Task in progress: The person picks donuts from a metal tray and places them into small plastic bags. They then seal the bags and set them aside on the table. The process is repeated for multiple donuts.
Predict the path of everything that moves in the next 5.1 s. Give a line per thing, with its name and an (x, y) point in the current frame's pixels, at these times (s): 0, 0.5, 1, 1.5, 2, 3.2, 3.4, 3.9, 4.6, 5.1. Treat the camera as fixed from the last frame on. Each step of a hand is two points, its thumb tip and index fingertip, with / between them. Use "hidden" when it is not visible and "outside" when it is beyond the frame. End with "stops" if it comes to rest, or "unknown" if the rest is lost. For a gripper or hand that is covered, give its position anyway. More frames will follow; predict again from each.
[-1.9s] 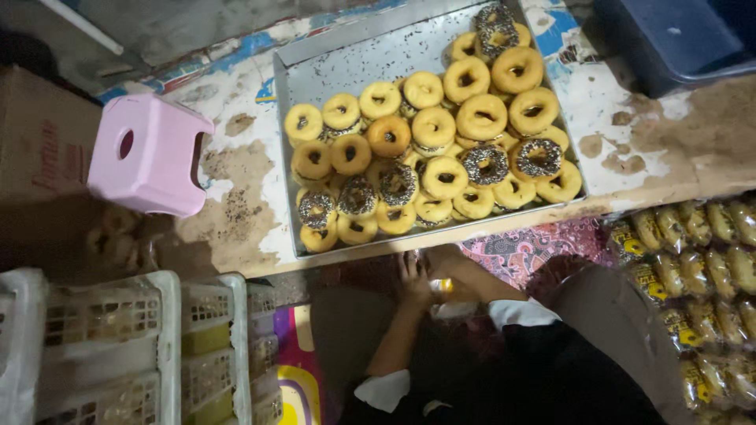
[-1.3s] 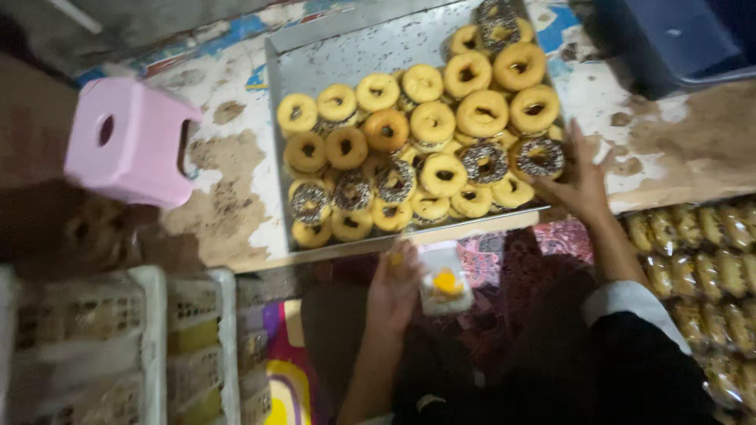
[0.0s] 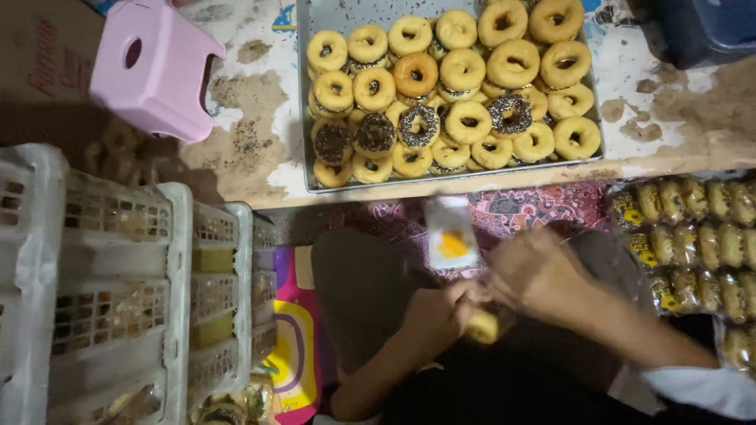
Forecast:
chocolate sprinkle donut: (480, 325) (441, 317) (407, 276) (525, 210) stops
chocolate sprinkle donut: (509, 114) (509, 114) (509, 114) (509, 114) (509, 114) (483, 260) (485, 300) (472, 320) (420, 280) (467, 241)
clear plastic bag with yellow label: (477, 319) (438, 313) (407, 275) (525, 210) stops
clear plastic bag with yellow label: hidden hidden hidden (454, 239) (438, 231) (480, 257) (482, 294) (470, 316) (421, 280) (467, 241)
left hand: (468, 293)/(475, 291) (403, 273)/(415, 267) (387, 297)/(385, 286) (460, 248)/(439, 209) (408, 216)/(429, 213) (473, 251)/(467, 234) (477, 271)/(485, 273) (462, 296)/(465, 294) (390, 281)/(394, 282) (427, 291)/(411, 265)
right hand: (503, 272)/(501, 254) (440, 279)/(427, 278) (426, 273)/(426, 262) (451, 226)/(449, 219) (474, 241)/(478, 217) (493, 239)/(489, 229) (505, 278)/(495, 260) (481, 298)/(481, 285) (431, 264)/(424, 264) (474, 240)/(480, 226)

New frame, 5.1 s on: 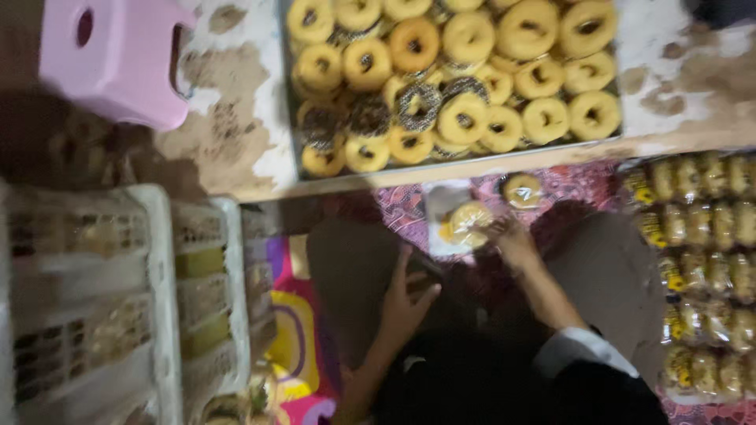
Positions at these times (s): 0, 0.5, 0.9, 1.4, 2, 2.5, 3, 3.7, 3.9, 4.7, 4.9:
chocolate sprinkle donut: (470, 223) (544, 192) (544, 192) (544, 192) (544, 192) (544, 192) (544, 192) (544, 192) hidden hidden hidden
golden ring donut: (462, 119) (462, 119) (462, 119) (516, 147) (462, 220) (495, 322) (466, 315) (506, 217) (551, 190) stops
chocolate sprinkle donut: (464, 92) (464, 92) (464, 92) (464, 92) (464, 92) (464, 92) (464, 92) (464, 92) (464, 92) (464, 92) (482, 103)
clear plastic bag with yellow label: (470, 223) (544, 192) (544, 192) (544, 192) (544, 192) (544, 192) (544, 192) (544, 192) hidden hidden hidden
clear plastic bag with yellow label: hidden (457, 225) (438, 205) (408, 186) (460, 218) (491, 315) (466, 314) (506, 217) (551, 191) stops
clear plastic bag with yellow label: hidden hidden hidden hidden hidden hidden (468, 222) (468, 222) (468, 222) (415, 218) (377, 205)
left hand: (428, 282)/(411, 253) (455, 227)/(442, 185) (409, 196)/(423, 186) (383, 181)/(405, 174) (468, 228)/(472, 210) (484, 305)/(491, 301) (442, 298)/(458, 284) (456, 278)/(442, 253) (478, 228)/(464, 196) (394, 207)/(417, 201) (367, 196)/(384, 182)
right hand: (479, 225)/(486, 209) (448, 211)/(445, 204) (454, 225)/(435, 204) (517, 185)/(509, 159) (491, 260)/(519, 214) (515, 289)/(510, 276) (454, 322)/(452, 309) (510, 226)/(515, 213) (554, 189)/(571, 180) (458, 209)/(471, 166) (458, 142)/(520, 78)

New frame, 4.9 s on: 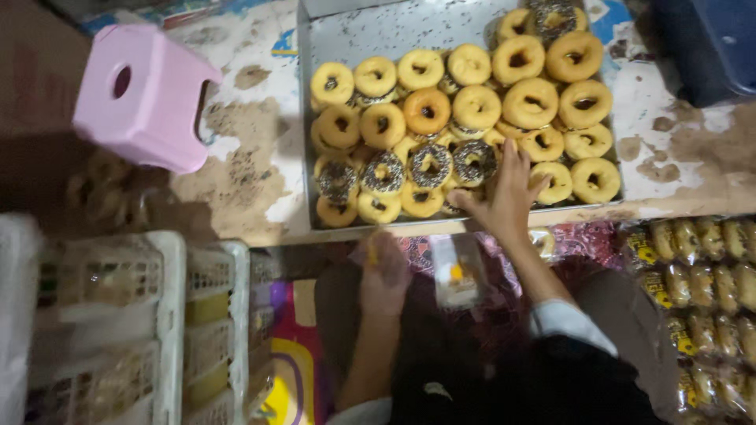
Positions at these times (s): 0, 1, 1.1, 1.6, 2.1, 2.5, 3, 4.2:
golden ring donut: (539, 243) (539, 243) (539, 243) (539, 243) (539, 243) (539, 243) (531, 263) hidden
chocolate sprinkle donut: (474, 163) (484, 317) (482, 327) (476, 368) (365, 302) (530, 255) (498, 261) hidden
clear plastic bag with yellow label: (539, 243) (539, 243) (539, 243) (539, 243) (539, 243) (539, 243) (531, 263) hidden
clear plastic bag with yellow label: (376, 255) (484, 318) (484, 327) (477, 374) (364, 307) (536, 256) (519, 261) hidden
left hand: (367, 247)/(383, 232) (473, 311)/(472, 291) (468, 316)/(477, 314) (469, 362)/(485, 340) (353, 344)/(348, 339) (522, 267)/(514, 252) (515, 252)/(541, 260) outside/(753, 230)
right hand: (454, 198)/(508, 144) (497, 307)/(494, 295) (506, 332)/(497, 314) (486, 398)/(469, 360) (401, 314)/(396, 313) (545, 256)/(547, 254) (589, 275)/(574, 249) outside

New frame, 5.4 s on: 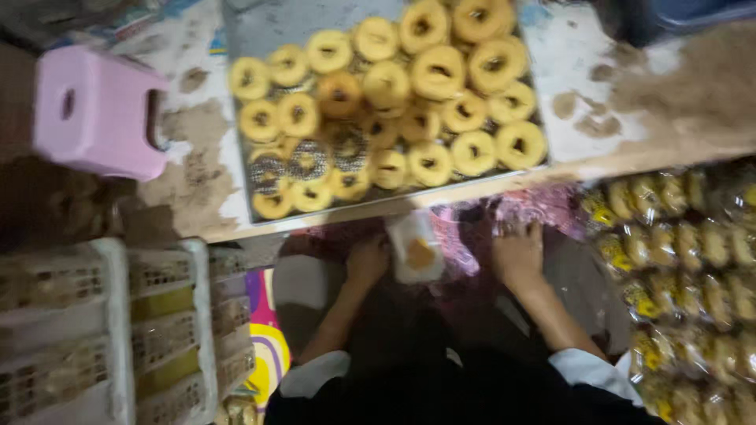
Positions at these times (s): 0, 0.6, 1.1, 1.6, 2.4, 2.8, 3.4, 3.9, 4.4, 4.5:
chocolate sprinkle donut: (350, 149) (350, 149) (344, 172) (366, 236) (398, 352) (374, 347) (423, 241) (461, 227) stops
clear plastic bag with yellow label: (416, 249) (387, 244) (314, 222) (352, 236) (394, 349) (372, 350) (423, 241) (461, 227) stops
clear plastic bag with yellow label: hidden hidden hidden hidden hidden hidden hidden (408, 253) (290, 250) (290, 238)
left hand: (400, 246)/(391, 232) (379, 245)/(359, 223) (298, 222)/(316, 208) (359, 236)/(368, 228) (398, 355)/(409, 340) (346, 301)/(364, 295) (380, 290)/(369, 266) (408, 255)/(388, 221) (282, 240)/(295, 227) (275, 233)/(287, 219)
right hand: (477, 238)/(477, 223) (390, 264)/(383, 241) (336, 205)/(354, 131) (378, 273)/(398, 218) (455, 300)/(428, 271) (379, 319)/(373, 314) (432, 246)/(443, 233) (400, 248)/(395, 233) (315, 210)/(322, 166) (298, 189)/(311, 128)

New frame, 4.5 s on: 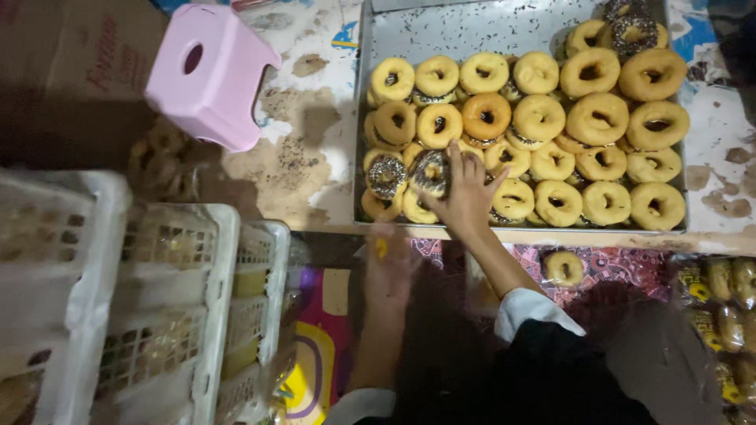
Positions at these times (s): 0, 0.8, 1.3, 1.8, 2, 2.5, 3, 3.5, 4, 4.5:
chocolate sprinkle donut: (432, 172) (497, 276) (519, 334) (498, 419) (501, 410) (499, 403) (456, 344) (424, 300) (548, 267) (570, 270)
clear plastic bag with yellow label: (383, 250) (493, 274) (519, 333) (502, 412) (502, 401) (498, 397) (483, 365) (424, 300) (548, 267) (570, 270)
left hand: (368, 242)/(383, 229) (491, 290)/(502, 271) (522, 349)/(488, 286) (500, 394)/(505, 378) (497, 377)/(500, 364) (485, 380)/(486, 371) (477, 418)/(481, 403) (404, 336)/(398, 332) (482, 321)/(471, 288) (490, 299)/(475, 255)
right hand: (424, 204)/(465, 144) (510, 320)/(576, 273) (536, 330)/(534, 314) (599, 352)/(608, 342) (553, 384)/(559, 371) (514, 391)/(516, 376) (529, 402)/(504, 368) (456, 313)/(449, 310) (553, 280)/(565, 274) (481, 270)/(479, 263)

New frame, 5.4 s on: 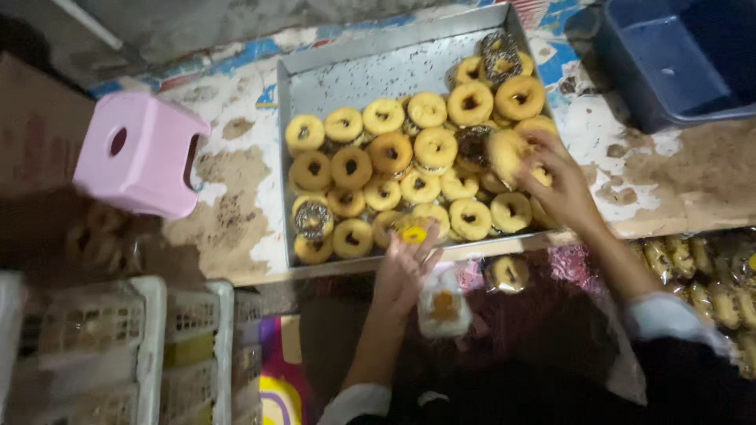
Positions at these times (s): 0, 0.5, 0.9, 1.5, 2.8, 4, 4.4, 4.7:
golden donut with sprinkles: (509, 157) (472, 326) (458, 330) outside (511, 283) stops
golden donut with sprinkles: (435, 148) (435, 148) (435, 148) (435, 148) (435, 148) (454, 196) (442, 312) (437, 326)
clear plastic bag with yellow label: (413, 237) (463, 303) (456, 322) outside (509, 283) stops
clear plastic bag with yellow label: hidden hidden hidden hidden (442, 311) (384, 254) (428, 279) (435, 315)
left hand: (386, 236)/(416, 224) (460, 290)/(475, 274) (465, 346)/(449, 298) (472, 403)/(479, 405) (445, 340)/(429, 310) (358, 248)/(380, 233) (431, 281)/(439, 264) (439, 319)/(444, 301)
right hand: (518, 182)/(516, 171) (494, 327)/(482, 310) (479, 342)/(483, 323) (493, 405)/(488, 388) (518, 278)/(522, 273) (462, 215)/(464, 189) (462, 323)/(451, 284) (463, 344)/(469, 324)

